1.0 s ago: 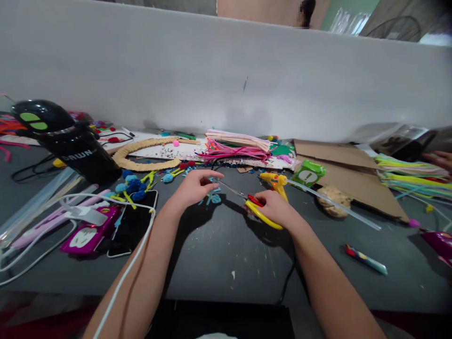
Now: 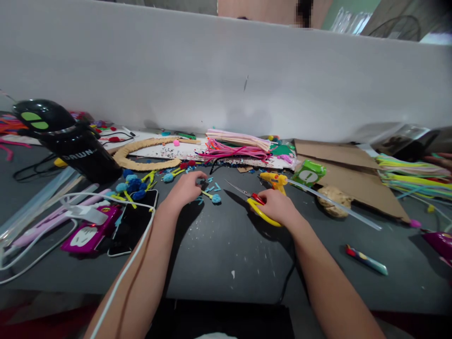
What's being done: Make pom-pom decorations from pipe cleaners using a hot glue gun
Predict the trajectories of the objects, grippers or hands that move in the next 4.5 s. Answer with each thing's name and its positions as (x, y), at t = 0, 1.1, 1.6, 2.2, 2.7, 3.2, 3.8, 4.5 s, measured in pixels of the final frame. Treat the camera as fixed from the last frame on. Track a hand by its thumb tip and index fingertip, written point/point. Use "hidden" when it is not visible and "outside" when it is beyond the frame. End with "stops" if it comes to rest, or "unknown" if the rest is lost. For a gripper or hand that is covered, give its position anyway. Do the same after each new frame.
light blue pipe cleaner piece: (208, 183) (207, 187) (210, 173) (211, 179) (213, 180) (215, 184) stops
left hand: (197, 189)/(207, 180) (214, 175)/(213, 176) (215, 177)/(214, 171) (220, 186)/(221, 176) (223, 188)/(224, 178) (225, 191)/(226, 182) stops
right hand: (253, 205)/(262, 209) (251, 202)/(262, 208) (250, 203)/(262, 208) (247, 208)/(259, 211) (248, 208)/(261, 211) (248, 207)/(259, 212) (249, 206)/(260, 212) (241, 210)/(256, 215)

